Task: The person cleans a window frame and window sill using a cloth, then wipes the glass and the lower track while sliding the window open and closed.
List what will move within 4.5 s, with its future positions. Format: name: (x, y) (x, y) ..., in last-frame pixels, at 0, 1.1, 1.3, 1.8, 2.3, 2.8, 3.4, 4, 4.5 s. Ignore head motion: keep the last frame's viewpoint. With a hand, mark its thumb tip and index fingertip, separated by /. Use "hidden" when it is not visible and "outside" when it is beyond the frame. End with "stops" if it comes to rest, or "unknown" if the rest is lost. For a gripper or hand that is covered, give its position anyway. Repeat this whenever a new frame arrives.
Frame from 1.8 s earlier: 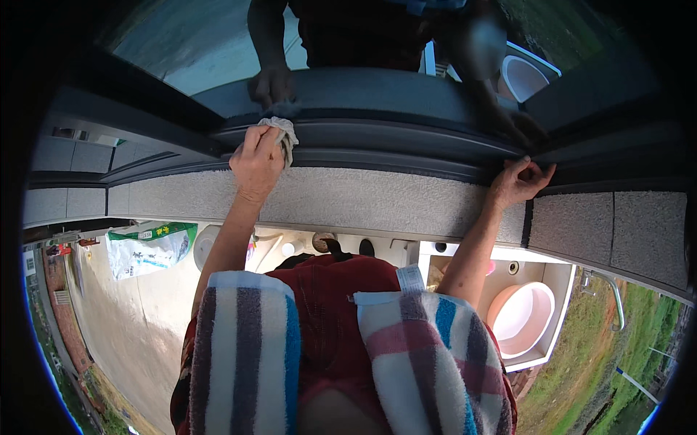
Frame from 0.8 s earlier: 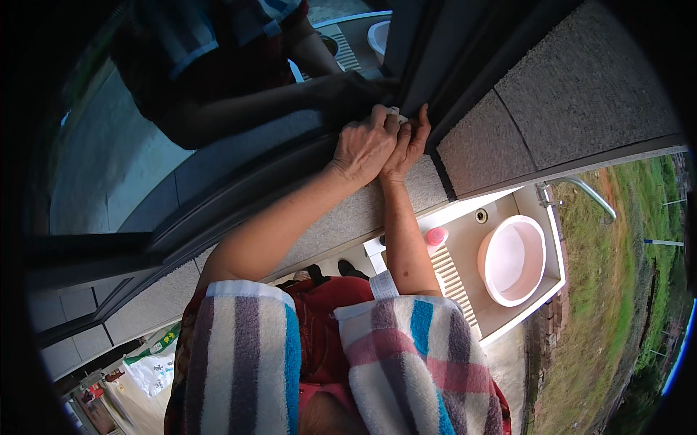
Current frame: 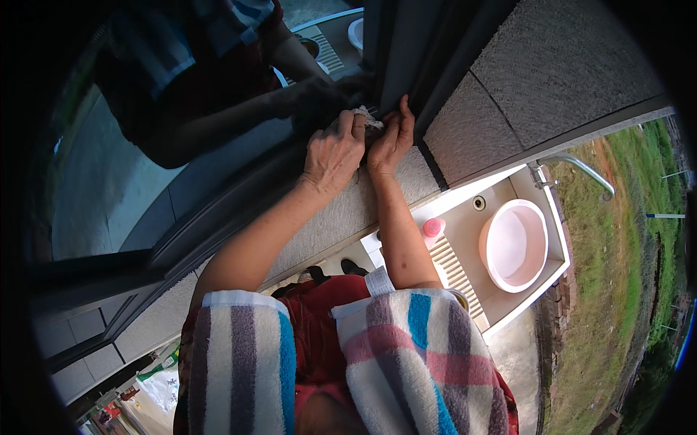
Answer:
grey cleaning cloth: (367, 119) (186, 248) (167, 264) (304, 215) outside (386, 114) (389, 110) (382, 113) (387, 115)
outer sliding glass window sash: (207, 109) (207, 109) (207, 109) (207, 109) (207, 109) (207, 109) (207, 109) (207, 109) (139, 21)
left hand: (355, 129)/(355, 120) (175, 261)/(170, 243) (163, 279)/(155, 264) (229, 273)/(227, 256) (228, 269)/(226, 256) (231, 267)/(229, 255) (238, 269)/(240, 261) (246, 264)/(246, 256) (249, 262)/(250, 253)
right hand: (397, 116)/(402, 95) (405, 108)/(410, 87) (387, 118)/(407, 94) (314, 191)/(309, 177) unknown

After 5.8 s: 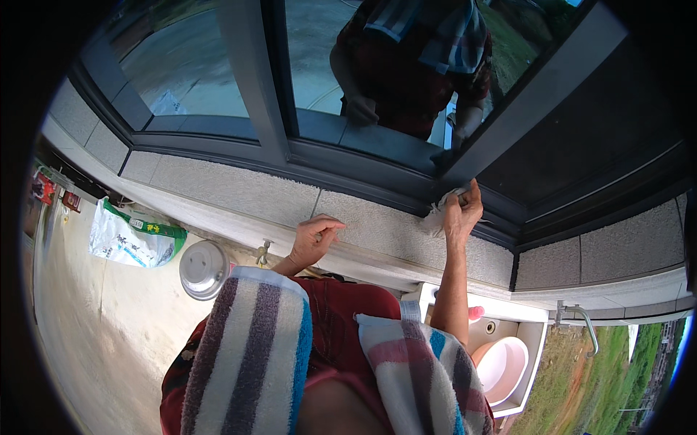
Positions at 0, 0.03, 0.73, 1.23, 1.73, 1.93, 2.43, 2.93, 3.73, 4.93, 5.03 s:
grey cleaning cloth: (438, 213) (435, 214) (345, 186) (313, 181) (302, 214) (299, 224) (297, 232) (290, 236) (279, 153) (266, 153) (261, 148)
outer sliding glass window sash: (403, 71) (403, 74) (255, 48) (204, 50) (163, 49) stops
dark sliding mesh screen: (583, 136) (583, 136) (583, 136) (583, 136) (583, 136) (583, 136) (583, 136) (463, 98) (444, 77) (315, 49) (317, 49)
left hand: (334, 229)/(342, 226) (330, 229)/(338, 227) (271, 229)/(278, 223) (267, 231)/(273, 225) (302, 224)/(298, 194) (291, 224)/(295, 211) (291, 236)/(293, 223) (286, 236)/(289, 225) (275, 131)/(248, 111) (255, 120)/(228, 112) (244, 117)/(227, 109)
right hand: (455, 199)/(474, 180) (450, 198)/(469, 178) (335, 175)/(351, 134) (295, 170)/(305, 129) (301, 207)/(310, 158) (359, 213)/(382, 181) (532, 208)/(555, 209) (535, 209)/(554, 211) (505, 190)/(519, 193) (334, 123)/(351, 120) (334, 122)/(351, 119)

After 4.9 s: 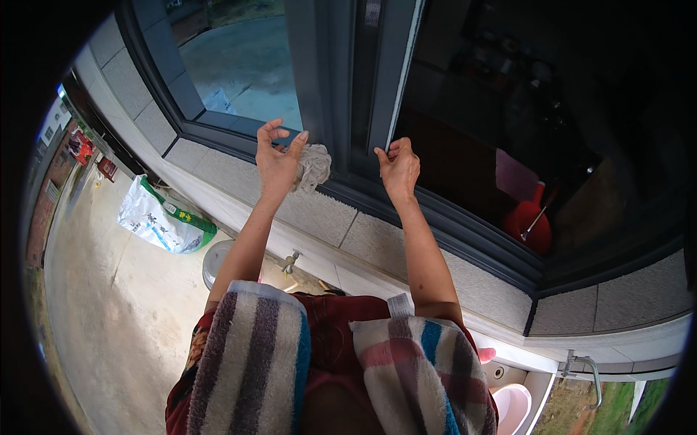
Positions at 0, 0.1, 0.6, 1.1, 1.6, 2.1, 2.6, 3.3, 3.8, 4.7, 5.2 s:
grey cleaning cloth: (310, 166) (307, 161) (296, 85) (332, 165) (319, 159) (315, 162) (336, 162) (354, 168) (357, 167) (384, 174) (387, 179)
dark sliding mesh screen: (368, 76) (369, 77) (372, 78) (372, 78) (374, 63) (377, 54) (396, 65) (399, 85) hidden hidden hidden
left hand: (305, 133)/(280, 121) (295, 129)/(280, 119) (294, 75)/(284, 65) (326, 181)/(334, 175) (324, 140)/(298, 130) (326, 140)/(301, 138) (347, 148)/(320, 145) (364, 154)/(336, 149) (367, 157)/(340, 147) (395, 169)/(369, 155) (401, 172)/(371, 157)
right hand: (377, 150)/(393, 149) (377, 149)/(393, 148) (360, 181)/(365, 171) (384, 174)/(387, 163) (380, 141)/(396, 130) (344, 139)/(354, 124) (362, 144)/(373, 134) (391, 147)/(393, 132) (391, 135)/(388, 130) (399, 117)/(384, 122) (386, 97)/(377, 104)

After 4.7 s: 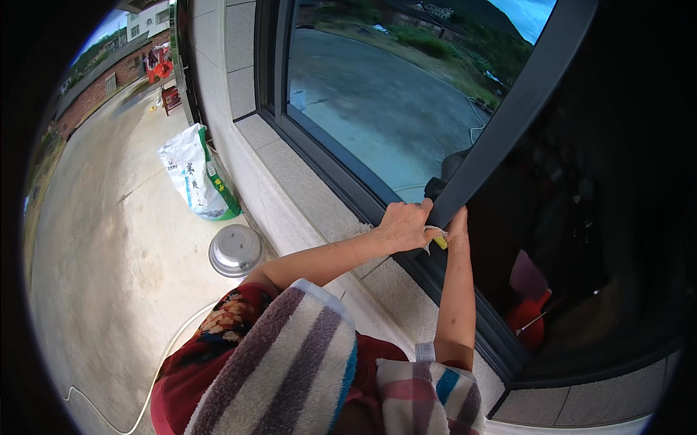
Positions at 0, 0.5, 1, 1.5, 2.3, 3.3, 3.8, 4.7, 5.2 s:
grey cleaning cloth: (427, 235) (428, 241) (428, 241) (431, 242) (419, 284) (371, 283) (346, 248) (377, 277) (374, 280)
outer sliding glass window sash: (397, 98) (397, 98) (397, 98) (397, 98) (471, 68) (518, 204) (512, 166) stops
left hand: (438, 235)/(421, 214) (443, 239)/(423, 217) (442, 239)/(424, 217) (445, 240)/(426, 217) (451, 296)/(460, 275) (364, 284)/(368, 282) (327, 210)/(331, 208) (276, 86)/(270, 82) (280, 95)/(278, 90)
right hand: (456, 192)/(441, 191) (451, 170)/(441, 173) (456, 171)/(445, 172) (462, 165)/(451, 167) (507, 285)/(514, 255) (556, 359)/(581, 370) (569, 353)/(579, 370) (399, 267)/(406, 262) (395, 268)/(400, 262)

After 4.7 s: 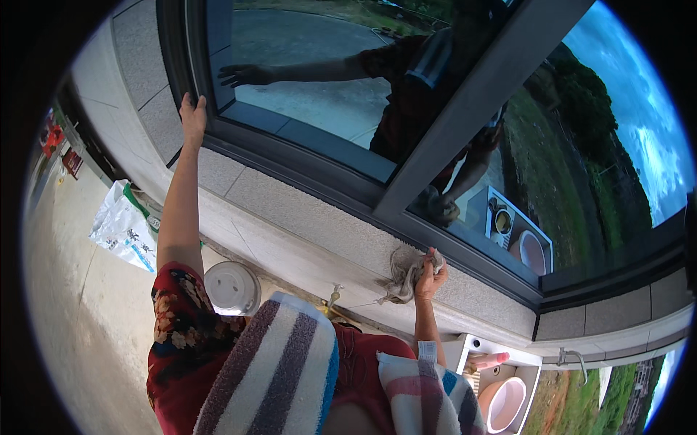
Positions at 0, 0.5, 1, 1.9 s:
inner sliding glass window sash: (327, 76) (318, 85) (368, 68) (396, 108)
left hand: (202, 96)/(190, 93) (206, 103)/(199, 97) (248, 118)/(238, 105) (317, 151)/(317, 132)

